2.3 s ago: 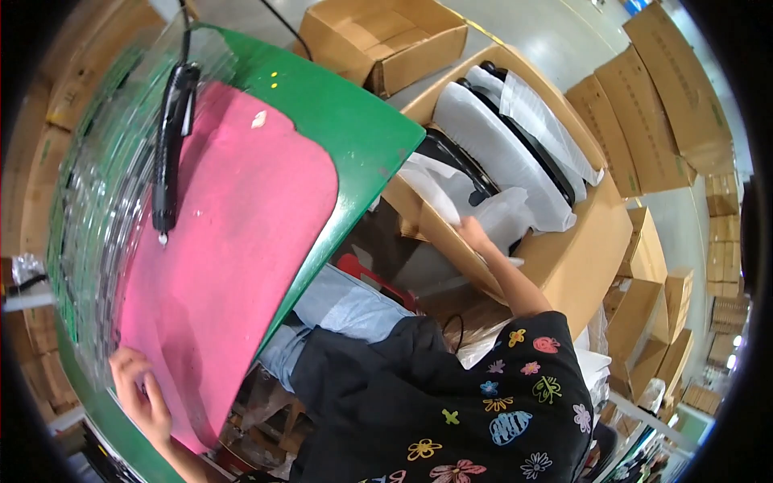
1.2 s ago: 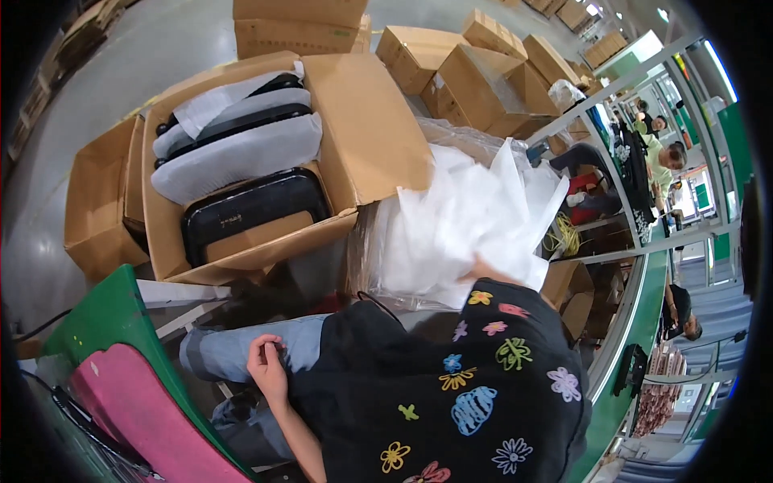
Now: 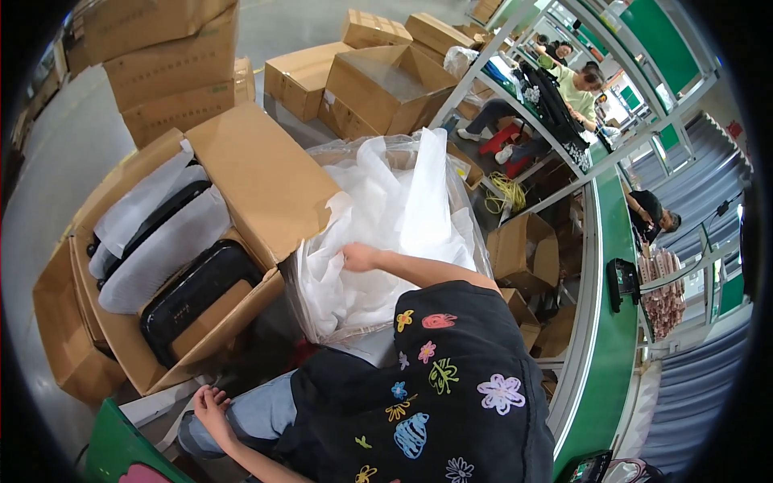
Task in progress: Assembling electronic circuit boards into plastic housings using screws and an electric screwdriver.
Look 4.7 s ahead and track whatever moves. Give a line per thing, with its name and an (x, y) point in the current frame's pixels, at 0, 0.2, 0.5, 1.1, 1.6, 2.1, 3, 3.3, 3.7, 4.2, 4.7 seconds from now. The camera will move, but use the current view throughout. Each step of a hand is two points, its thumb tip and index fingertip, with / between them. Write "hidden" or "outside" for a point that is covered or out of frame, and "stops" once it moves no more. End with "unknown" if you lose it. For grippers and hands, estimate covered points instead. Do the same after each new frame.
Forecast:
white foam wrapping sheet: (368, 248) (367, 244) (363, 251) (352, 269) (361, 281) (373, 272) hidden hidden hidden hidden hidden
black plastic housing: (193, 293) (193, 293) (193, 293) (193, 293) (193, 293) (193, 293) (193, 293) (193, 293) (167, 303) (123, 318) (67, 338)
left hand: (203, 389)/(207, 384) (208, 382)/(211, 379) (211, 386)/(213, 383) (228, 400)/(229, 399) (244, 393)/(239, 390) (244, 414)/(243, 416) outside unknown
right hand: (339, 271)/(337, 262) (320, 271)/(325, 240) (363, 288)/(342, 257) (346, 297)/(346, 278) (363, 307)/(363, 292) (354, 283)/(341, 274) (174, 310)/(168, 302) (190, 268)/(186, 259) (125, 392)/(121, 383) (204, 313)/(199, 303) (113, 316)/(112, 306)

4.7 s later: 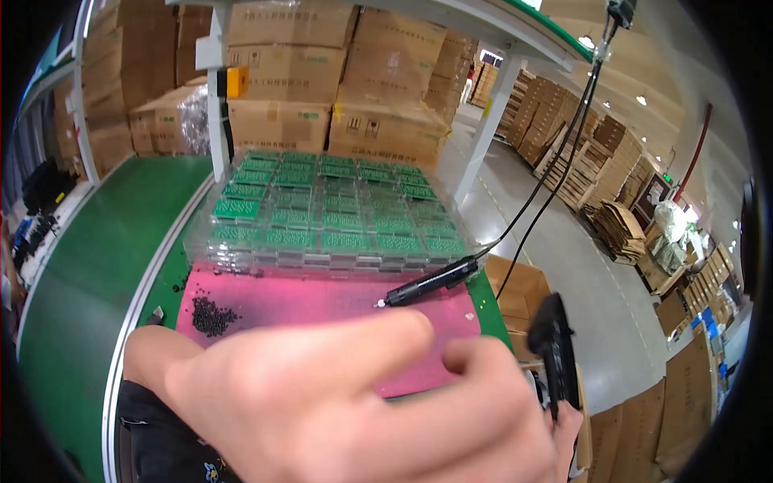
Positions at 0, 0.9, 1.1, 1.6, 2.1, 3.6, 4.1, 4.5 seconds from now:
black plastic housing: (556, 356) (383, 339) (378, 343) (366, 336) (352, 328) (366, 341) (361, 343) (364, 348)
green circuit board: hidden (420, 190) (419, 194) (397, 201) (346, 284) (355, 337) stops
left hand: (410, 421)/(456, 441) (335, 304)/(325, 292) (327, 312)/(314, 305) (315, 307)/(310, 285) (315, 307)/(321, 264) (323, 360)/(330, 322) (322, 361)/(328, 324) (317, 336)/(314, 306)
right hand: (546, 409)/(552, 413) (437, 214)/(432, 202) (432, 218)/(425, 204) (417, 209)/(406, 192) (381, 279)/(376, 263) (390, 361)/(385, 323) (388, 359)/(384, 323) (399, 359)/(395, 311)

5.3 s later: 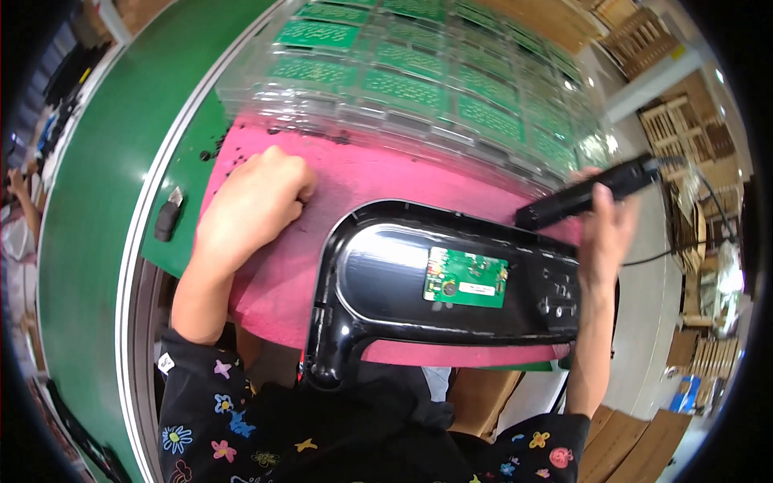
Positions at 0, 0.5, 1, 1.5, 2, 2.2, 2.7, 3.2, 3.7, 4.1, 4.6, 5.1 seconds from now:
black electric screwdriver: (586, 194) (607, 235) (642, 277) (622, 241) (590, 301) (585, 305) (592, 305) (608, 283) (608, 274) (605, 280) (587, 299) (574, 300)
left hand: (291, 200)/(298, 190) (486, 248)/(497, 233) (450, 231)/(453, 235) (444, 263)/(449, 256) (452, 285)/(451, 269) (450, 286)/(448, 268) (454, 280)/(451, 266) (425, 263)/(446, 262) (399, 268)/(441, 265) (403, 267)/(439, 266) (463, 279)/(465, 258) (461, 271)/(469, 257)
right hand: (607, 186)/(616, 172) (653, 225)/(649, 183) (657, 283)/(646, 236) (601, 224)/(615, 204) (644, 335)/(654, 296) (629, 345)/(647, 303) (633, 349)/(654, 308) (599, 293)/(622, 249) (589, 274)/(606, 242) (593, 278)/(607, 240) (645, 330)/(657, 291) (618, 332)/(634, 295)

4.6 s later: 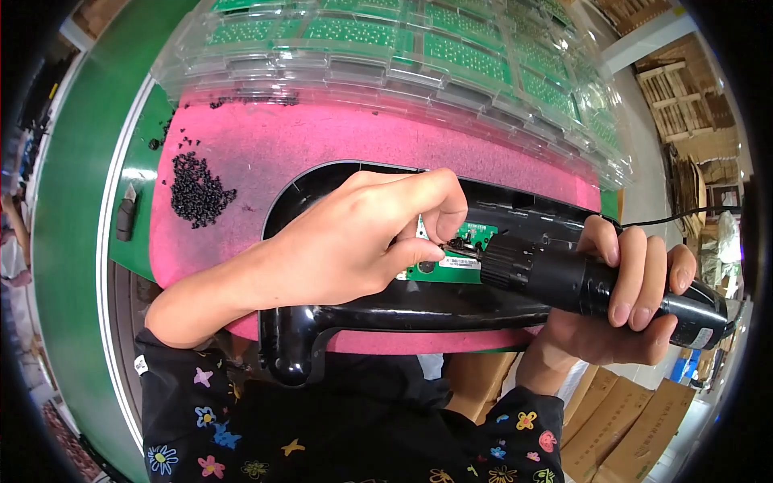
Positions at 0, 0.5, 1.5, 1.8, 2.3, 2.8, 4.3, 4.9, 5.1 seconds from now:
black electric screwdriver: (600, 287) (584, 292) (588, 202) (587, 229) (601, 281) (585, 291) (611, 306) (621, 298) (635, 309)
left hand: (439, 255)/(439, 230) (436, 245)/(445, 228) (389, 215)/(404, 203) (400, 220)/(404, 208) (429, 243)/(428, 227) (402, 208)/(450, 191) (433, 296)/(500, 246) (428, 274)/(394, 203) (401, 226)/(399, 197)
right hand: (672, 336)/(686, 282) (640, 342)/(663, 289) (485, 212)/(510, 147) (500, 242)/(524, 174) (681, 315)/(693, 253) (516, 334)/(560, 253) (664, 364)/(683, 306) (633, 331)/(648, 268) (613, 333)/(634, 270)

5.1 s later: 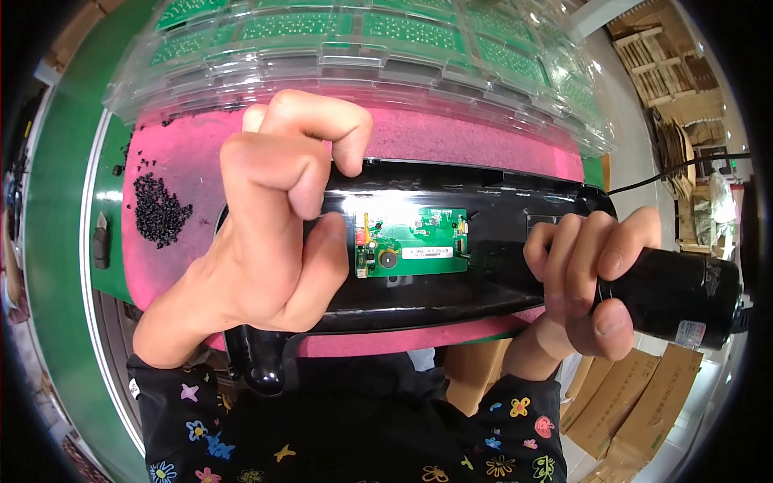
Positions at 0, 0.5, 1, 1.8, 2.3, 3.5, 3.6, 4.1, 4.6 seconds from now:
black plastic housing: hidden hidden hidden (556, 338) (556, 338) (530, 326) (536, 335) (672, 346) (405, 231)
black electric screwdriver: (628, 290) (606, 272) (574, 127) (550, 142) stops
left hand: (336, 223)/(314, 195) (333, 187)/(351, 172) (344, 186)/(326, 172) (38, 337)/(32, 312) unknown
right hand: (598, 330)/(621, 249) (592, 314)/(595, 235) (647, 197)/(640, 152) (530, 326)/(541, 334) (495, 321)/(518, 327) (525, 355)/(540, 354) (540, 365)/(552, 365) (650, 401)/(658, 394) (535, 156)/(525, 131)

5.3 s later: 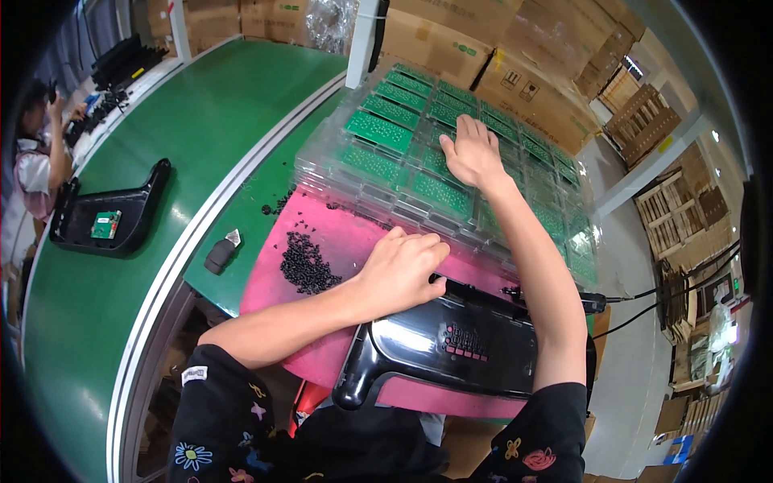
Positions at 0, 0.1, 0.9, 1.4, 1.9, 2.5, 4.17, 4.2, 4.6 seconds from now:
black plastic housing: (465, 342) (468, 345) (483, 352) (483, 352) (483, 352) (486, 353) (480, 346) stops
green circuit board: hidden hidden (484, 191) (508, 318) (481, 375) (476, 349) (477, 343) stops
black electric screwdriver: (568, 299) (568, 299) (568, 299) (568, 299) (568, 299) (568, 299) (567, 263) (569, 263) (557, 311)
left hand: (438, 284)/(433, 264) (440, 285)/(435, 264) (442, 262)/(476, 229) (454, 318)/(496, 286) (433, 375)/(472, 335) (429, 362)/(464, 321) (443, 372)/(472, 311) (443, 369)/(470, 309) (460, 339)/(466, 316)
right hand: (447, 143)/(462, 123) (453, 145)/(467, 121) (509, 211)/(500, 181) (545, 319)/(548, 282) (515, 393)/(523, 357) (499, 376)/(514, 342) (562, 261)/(565, 239) (568, 260)/(570, 238) (594, 306)/(596, 268)

